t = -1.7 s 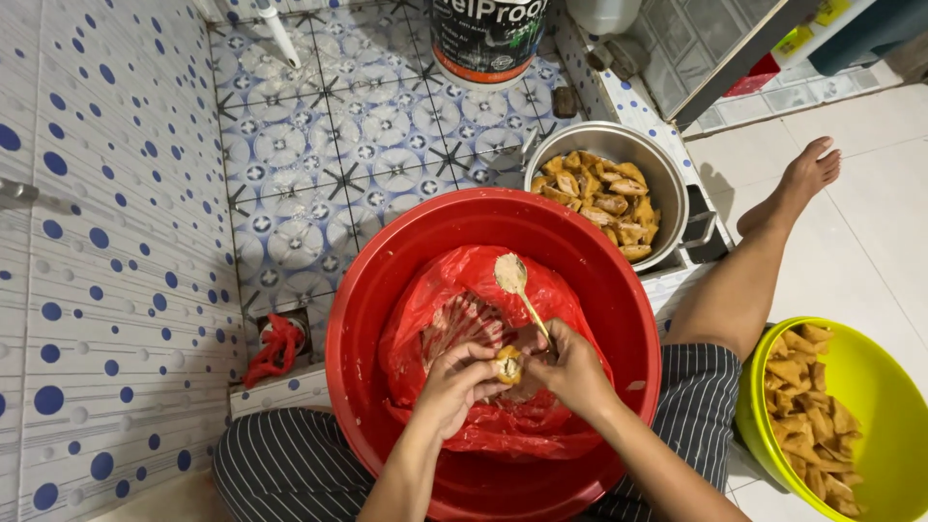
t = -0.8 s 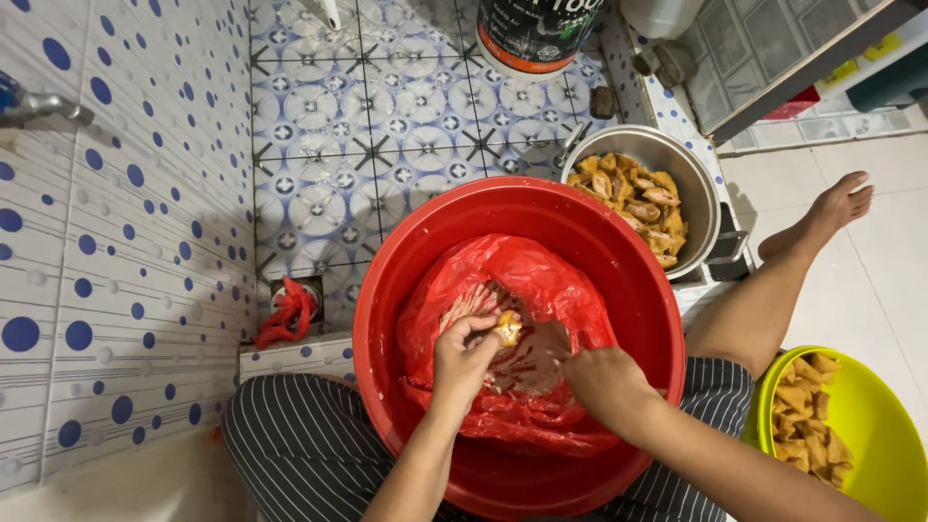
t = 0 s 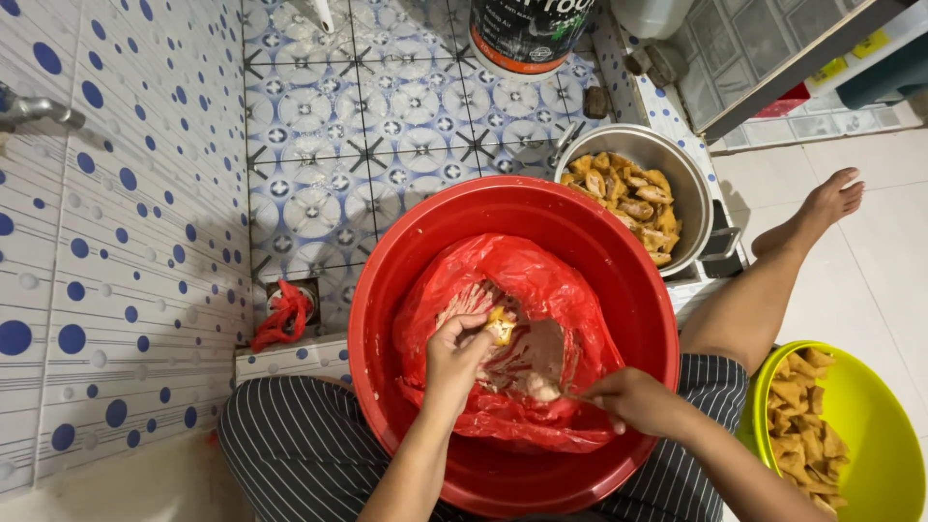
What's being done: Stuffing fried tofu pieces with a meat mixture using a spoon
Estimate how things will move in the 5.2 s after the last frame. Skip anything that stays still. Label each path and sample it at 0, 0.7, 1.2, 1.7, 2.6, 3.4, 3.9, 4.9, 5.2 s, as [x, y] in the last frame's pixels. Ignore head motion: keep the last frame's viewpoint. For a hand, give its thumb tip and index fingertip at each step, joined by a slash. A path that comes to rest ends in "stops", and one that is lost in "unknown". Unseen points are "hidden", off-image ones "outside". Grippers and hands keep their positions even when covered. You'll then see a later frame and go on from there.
gold metal spoon: [566, 394] [553, 352] [551, 364] [594, 355] [569, 373] [563, 381] [562, 354] [550, 402] [559, 395]
fried tofu piece: [500, 326] [522, 346] [514, 350] [502, 326] [494, 334] [494, 333] [488, 336] stops
left hand: [494, 333]/[489, 317] [508, 344]/[508, 342] [503, 348]/[506, 349] [486, 336]/[489, 320] [490, 348]/[480, 323] [491, 345]/[478, 318] stops
right hand: [599, 400]/[577, 399] [576, 395]/[570, 362] [600, 408]/[581, 377] [624, 408]/[616, 373] [604, 396]/[583, 381] [604, 392]/[590, 399] [603, 378]/[582, 369] [591, 408]/[572, 409] [609, 411]/[570, 395]

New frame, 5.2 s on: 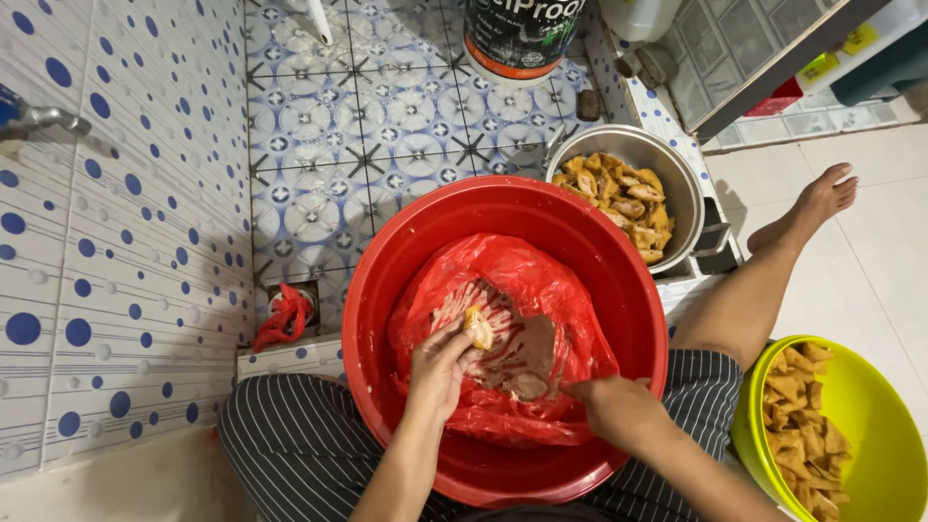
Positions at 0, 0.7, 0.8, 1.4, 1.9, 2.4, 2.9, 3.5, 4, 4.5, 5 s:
gold metal spoon: [551, 389] [544, 367] [551, 360] [563, 369] [558, 382] [554, 391] [544, 334] [515, 360] [558, 351] [540, 339] [530, 370]
fried tofu piece: [477, 328] [473, 324] [474, 326] [475, 326] [473, 326] [474, 326] [479, 329] [482, 338] [485, 329] [495, 342] [492, 339]
left hand: [471, 335]/[464, 316] [468, 333]/[461, 315] [470, 333]/[461, 314] [470, 334]/[463, 314] [467, 333]/[461, 313] [468, 333]/[462, 314] [471, 336]/[469, 321] [468, 340]/[474, 338] [473, 335]/[473, 318] [486, 350]/[484, 329] [484, 348]/[481, 324]
right hand: [600, 403]/[562, 388] [588, 383]/[569, 379] [592, 375]/[576, 369] [626, 409]/[588, 379] [592, 386]/[584, 390] [595, 393]/[561, 398] [585, 363]/[566, 354] [570, 395]/[543, 367] [596, 397]/[581, 368] [579, 382]/[564, 348] [570, 400]/[553, 384]

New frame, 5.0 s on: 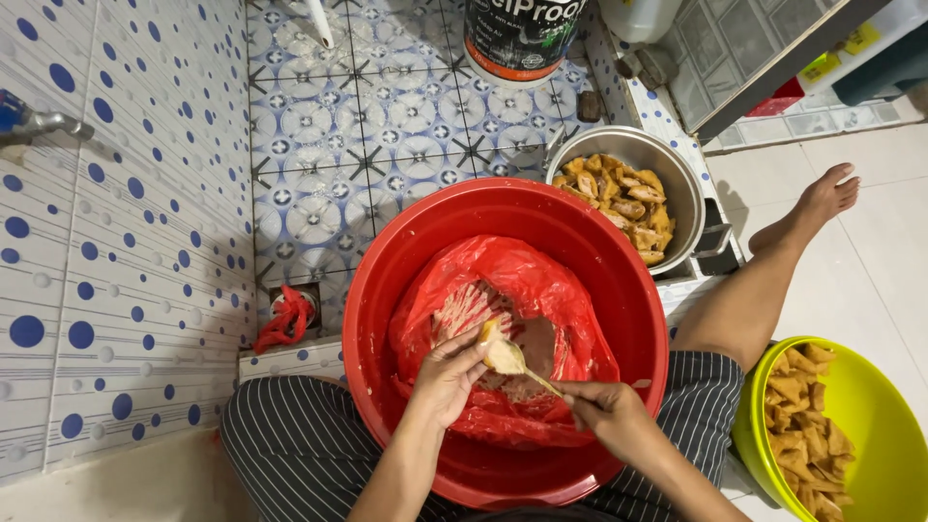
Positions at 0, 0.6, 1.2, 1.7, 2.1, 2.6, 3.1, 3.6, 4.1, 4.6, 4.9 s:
gold metal spoon: [529, 374] [535, 381] [515, 335] [623, 225] [646, 144] [703, 171] [862, 400] [824, 383] [851, 390] [607, 349] [580, 347]
fried tofu piece: [492, 342] [491, 344] [511, 377] [610, 263] [627, 170] hidden hidden hidden hidden hidden hidden
fried tofu piece: hidden hidden hidden hidden hidden hidden hidden hidden [802, 406] [590, 380] [571, 389]
left hand: [483, 351]/[480, 328] [482, 349]/[482, 330] [494, 373]/[506, 358] [482, 342]/[502, 350] [467, 358]/[481, 360] [469, 367]/[485, 364] [442, 352]/[454, 351] [467, 343]/[471, 344] [480, 355]/[485, 351] [589, 402]/[584, 369] [570, 394]/[566, 371]
right hand: [569, 404]/[552, 388] [579, 404]/[559, 390] [536, 376]/[523, 350] [635, 267]/[633, 250] [638, 165]/[641, 164] [676, 203]/[687, 208] [820, 421]/[843, 441] [787, 408]/[816, 396] [803, 396]/[805, 396] [601, 396]/[599, 383] [579, 396]/[573, 388]

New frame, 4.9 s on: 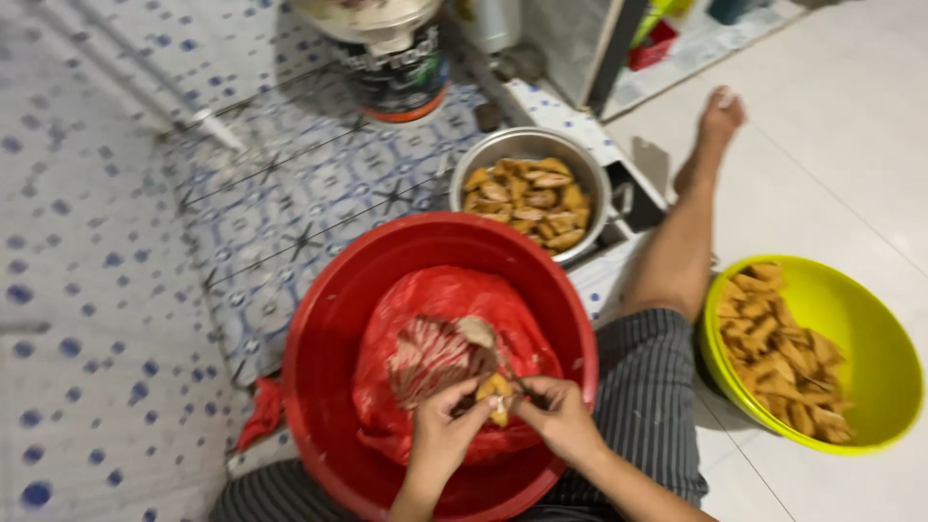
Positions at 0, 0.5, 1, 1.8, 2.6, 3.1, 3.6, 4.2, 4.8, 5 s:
gold metal spoon: [493, 351] [472, 338] [471, 366] [483, 354] [486, 367] [471, 359] [449, 360] [460, 384] [491, 361] [485, 360]
fried tofu piece: [496, 394] [472, 381] [468, 397] [426, 372] [428, 372] [414, 367] [423, 372] [425, 376] [395, 355] [409, 363]
left hand: [494, 400]/[488, 378] [467, 392]/[463, 375] [455, 397]/[461, 377] [417, 380]/[416, 361] [419, 379]/[419, 364] [406, 377]/[404, 363] [410, 376]/[412, 378] [405, 384]/[411, 376] [384, 377]/[384, 359] [397, 382]/[394, 357]
right hand: [505, 398]/[497, 393] [473, 394]/[479, 386] [487, 395]/[475, 390] [513, 357]/[512, 365] [515, 366]/[513, 370] [502, 352]/[496, 355] [487, 396]/[471, 371] [524, 406]/[478, 389] [530, 400]/[514, 371] [517, 390]/[502, 375]

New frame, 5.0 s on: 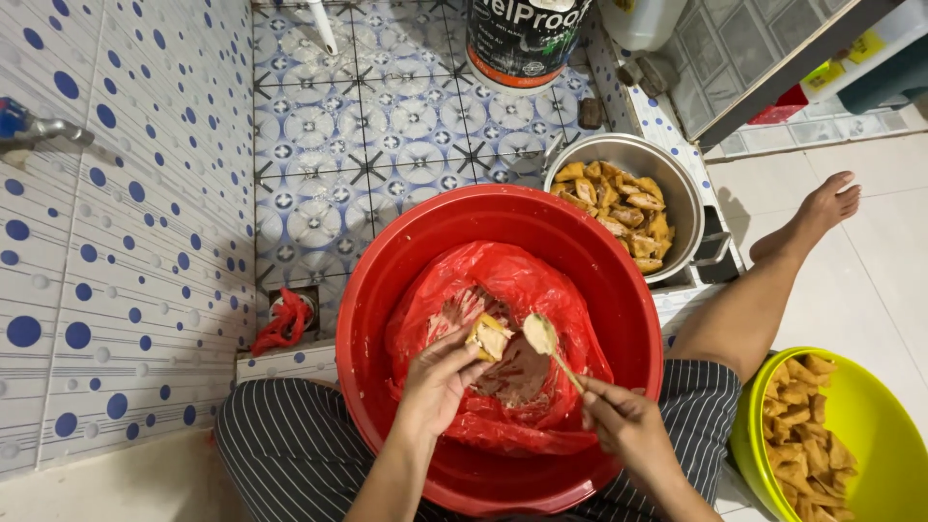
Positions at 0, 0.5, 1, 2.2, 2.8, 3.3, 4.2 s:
gold metal spoon: [558, 360] [534, 369] [532, 376] [541, 369] [538, 361] [531, 384] [554, 364]
fried tofu piece: [489, 338] [489, 344] [493, 345] [494, 363] [497, 361] [499, 366] [517, 378]
left hand: [473, 352]/[473, 325] [482, 355]/[478, 337] [486, 359]/[483, 338] [485, 364]/[489, 342] [482, 360]/[487, 346] [478, 360]/[487, 355] [504, 374]/[508, 362]
right hand: [586, 400]/[570, 380] [570, 408]/[555, 384] [571, 411]/[555, 390] [587, 406]/[561, 379] [580, 407]/[561, 371] [583, 430]/[561, 401] [603, 407]/[588, 371]

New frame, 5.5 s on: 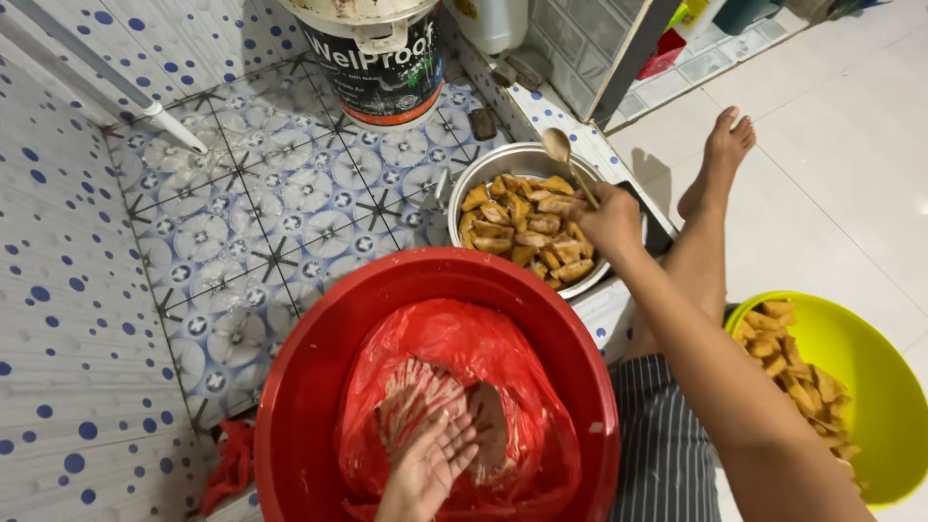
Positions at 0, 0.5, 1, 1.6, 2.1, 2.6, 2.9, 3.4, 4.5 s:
gold metal spoon: [573, 168] [558, 150] [800, 271] [775, 387] [760, 340] [571, 397] [540, 402] [520, 407] [500, 422]
fried tofu piece: [574, 212] [556, 186] hidden hidden hidden hidden hidden hidden hidden
fried tofu piece: hidden hidden hidden [771, 421] [696, 385] [509, 447] [508, 464] [497, 481] [390, 425]
left hand: [441, 420]/[456, 410] [446, 421]/[454, 413] [431, 428]/[437, 420] [418, 419]/[427, 412] [499, 418]/[496, 402] [513, 454]/[500, 423] [513, 465]/[500, 434] [480, 479]/[490, 452] [393, 436]/[382, 414]
right hand: [571, 212]/[573, 204] [551, 184]/[564, 161] [752, 304]/[781, 319] [757, 427]/[779, 433] [713, 394]/[730, 392] [539, 458]/[576, 465] [516, 475]/[561, 471] [520, 479]/[545, 483] [525, 419]/[532, 434]

